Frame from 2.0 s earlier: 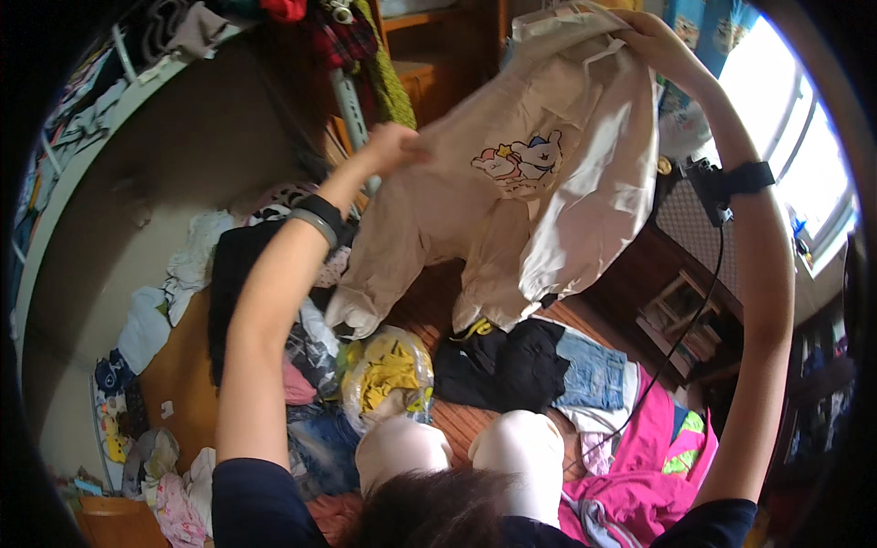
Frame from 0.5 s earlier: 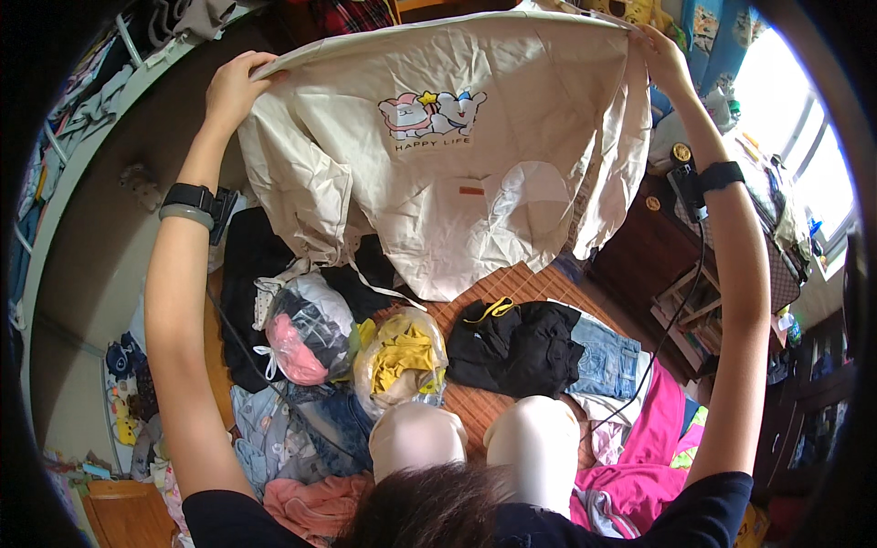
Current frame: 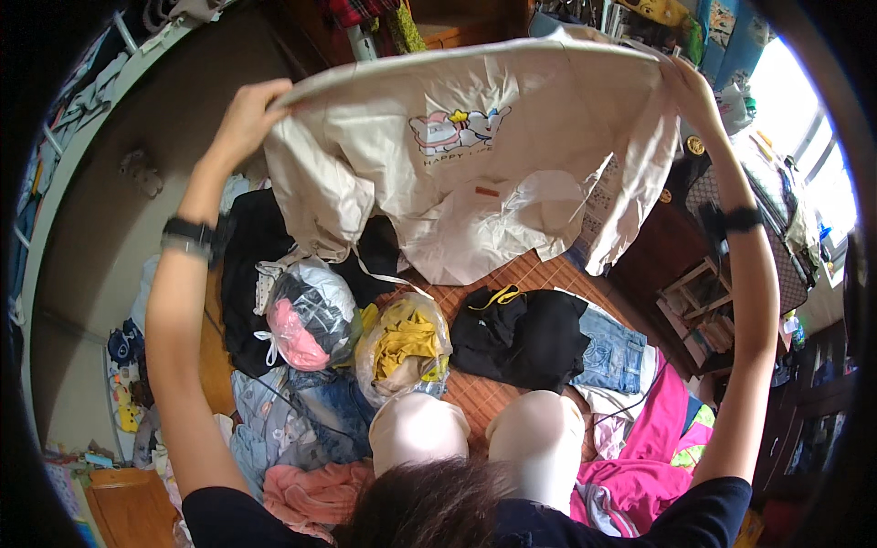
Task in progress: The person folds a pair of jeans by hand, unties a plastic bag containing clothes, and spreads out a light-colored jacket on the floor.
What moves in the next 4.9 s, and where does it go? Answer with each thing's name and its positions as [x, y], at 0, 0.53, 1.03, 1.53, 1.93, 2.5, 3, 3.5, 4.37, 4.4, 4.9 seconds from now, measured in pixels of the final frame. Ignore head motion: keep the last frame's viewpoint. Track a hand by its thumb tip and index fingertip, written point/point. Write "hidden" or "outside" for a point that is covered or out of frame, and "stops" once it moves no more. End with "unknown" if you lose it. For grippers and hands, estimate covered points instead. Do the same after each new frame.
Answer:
beige smock jacket with cartoon print: [466, 162] [474, 323] [473, 298] [475, 157] [468, 208] [488, 290] [498, 301] [501, 310] [527, 317] [527, 316] [516, 317]
left hand: [292, 108]/[288, 97] [387, 424]/[399, 418] [361, 315]/[367, 309] [261, 187]/[274, 127] [250, 80]/[257, 75] [474, 347]/[495, 318] [434, 370]/[463, 339] [443, 366]/[476, 350] [422, 307]/[407, 297] [422, 309]/[408, 303] [392, 270]/[396, 260]
right hand: [661, 63]/[657, 58] [583, 422]/[585, 412] [629, 274]/[625, 268] [677, 148]/[676, 110] [689, 142]/[687, 121] [532, 358]/[521, 322] [615, 368]/[612, 348] [614, 371]/[609, 354] [612, 392]/[624, 376] [610, 394]/[622, 378] [626, 375]/[632, 375]

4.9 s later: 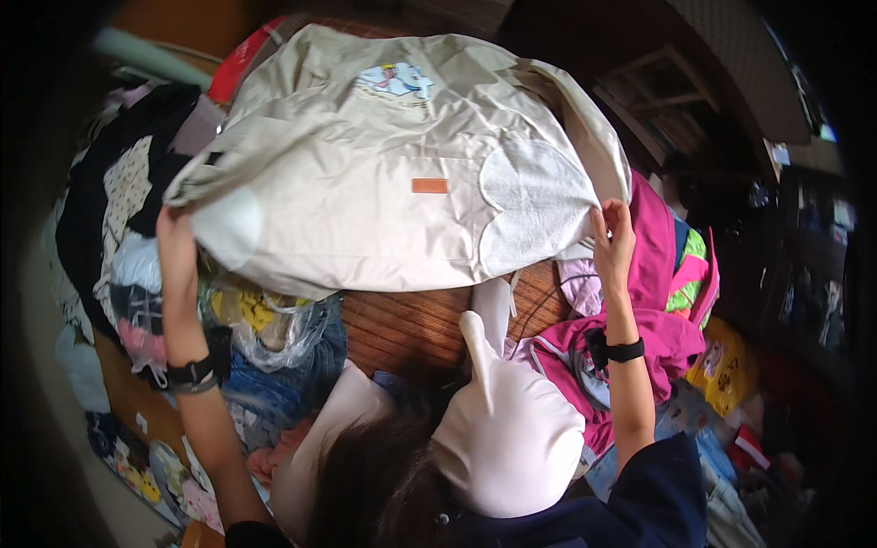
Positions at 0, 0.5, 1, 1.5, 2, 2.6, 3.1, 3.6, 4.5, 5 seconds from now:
beige smock jacket with cartoon print: [404, 158] [419, 155] [414, 170] [414, 163] [416, 183] [415, 207] [411, 206] [415, 206] [384, 208] outside
left hand: [193, 199]/[195, 179] [169, 224]/[166, 218] [227, 247]/[234, 244] [253, 303]/[259, 277] [259, 349]/[261, 335] [236, 363]/[230, 351] [177, 336]/[182, 333] [184, 325]/[172, 314] [304, 376]/[313, 367] [225, 304]/[220, 296]
right hand: [594, 209]/[602, 208] [594, 209]/[605, 199] [593, 239]/[596, 230] [619, 232]/[600, 231] [611, 236]/[613, 226] [614, 287]/[624, 300] [648, 259]/[647, 248] [663, 272]/[667, 262] [392, 33]/[384, 42] unknown

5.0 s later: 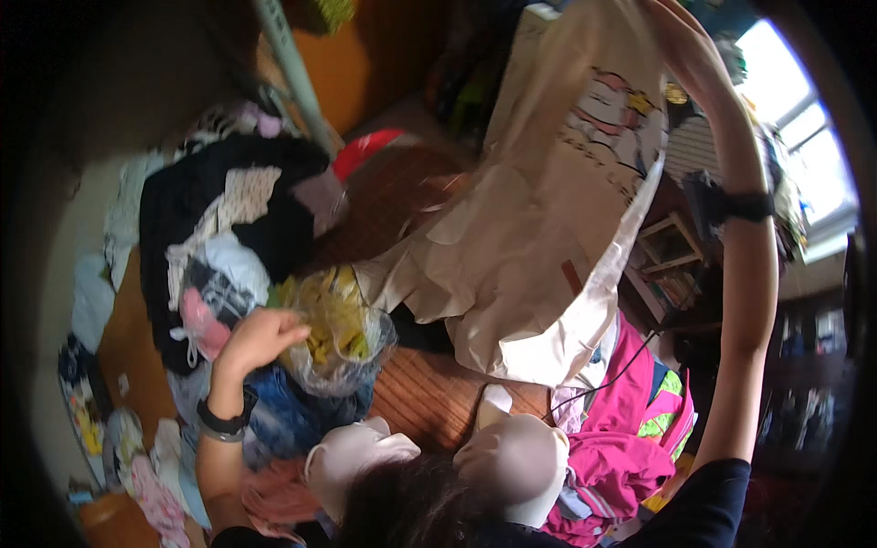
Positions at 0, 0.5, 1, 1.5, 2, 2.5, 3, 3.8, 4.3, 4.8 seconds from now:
beige smock jacket with cartoon print: [548, 212] [634, 126] [382, 233] outside [769, 380] outside outside outside outside outside

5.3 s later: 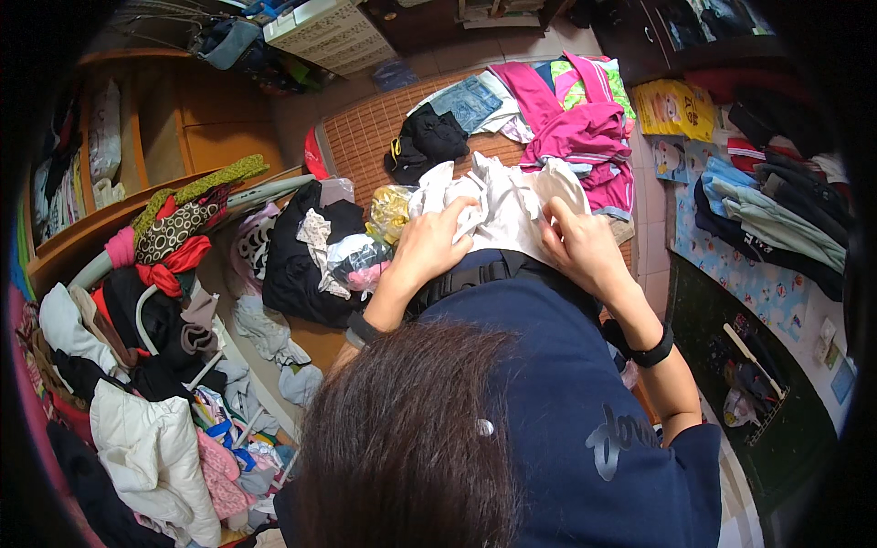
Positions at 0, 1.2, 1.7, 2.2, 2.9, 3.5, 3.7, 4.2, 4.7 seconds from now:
beige smock jacket with cartoon print: [500, 205] [503, 151] [489, 150] [474, 175] [510, 215] [472, 182] [458, 190] [460, 184] [451, 221]
left hand: [467, 230]/[469, 211] [527, 212]/[536, 192] [515, 168]/[506, 163] [494, 177]/[491, 203] [503, 164]/[498, 196] [421, 163]/[418, 188] [406, 155]/[404, 183] [410, 183]/[412, 205] [444, 220]/[444, 224]
right hand: [546, 224]/[551, 217] [525, 180]/[515, 168] [514, 179]/[506, 192] [508, 153]/[523, 135] [526, 148]/[516, 181] [543, 149]/[519, 144] [544, 189]/[503, 171] [507, 201]/[506, 199] [458, 181]/[454, 171]

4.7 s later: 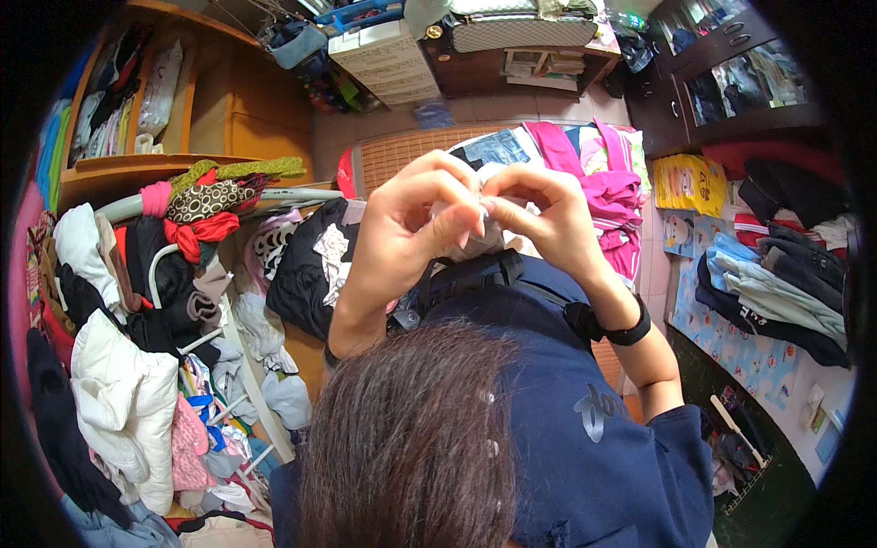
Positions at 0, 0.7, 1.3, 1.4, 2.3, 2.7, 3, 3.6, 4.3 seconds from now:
beige smock jacket with cartoon print: [477, 230] [481, 221] [477, 200] [477, 197] [475, 192] [478, 198] [474, 209] [458, 202] [453, 198]
left hand: [477, 218]/[473, 228] [464, 161]/[473, 181] [460, 124]/[463, 155] [456, 122]/[463, 156] [453, 121]/[463, 152] [431, 115]/[447, 137] [433, 119]/[439, 148] [427, 119]/[437, 150] [382, 151]/[389, 162]
right hand: [486, 203]/[485, 196] [489, 174]/[480, 173] [479, 133]/[478, 126] [481, 126]/[478, 119] [475, 96]/[471, 88] [454, 122]/[457, 111] [458, 149]/[454, 126] [458, 168]/[450, 151] [521, 162]/[522, 155]

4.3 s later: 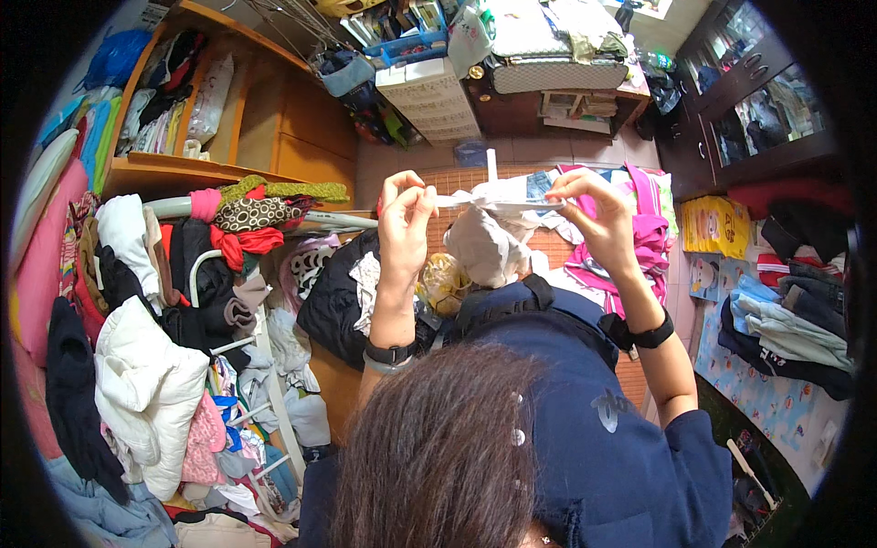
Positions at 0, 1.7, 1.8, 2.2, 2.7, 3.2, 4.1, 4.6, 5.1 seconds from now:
beige smock jacket with cartoon print: [491, 236] [623, 237] [626, 240] [630, 212] [632, 211] [631, 197] [541, 264] [529, 324] [523, 346]
left hand: [429, 188]/[434, 198] [565, 257]/[595, 226] [563, 258]/[595, 222] [605, 134]/[613, 115] [618, 145]/[624, 113] [603, 138]/[634, 62] [446, 266]/[453, 256] [435, 372]/[445, 368] [422, 316]/[422, 307]
right hand: [554, 205]/[555, 199] [680, 269]/[695, 229] [684, 269]/[703, 231] [726, 263]/[755, 238] [717, 301]/[741, 268] [775, 255]/[787, 245] [621, 342]/[632, 323] [642, 376]/[639, 363] [648, 346]/[645, 334]

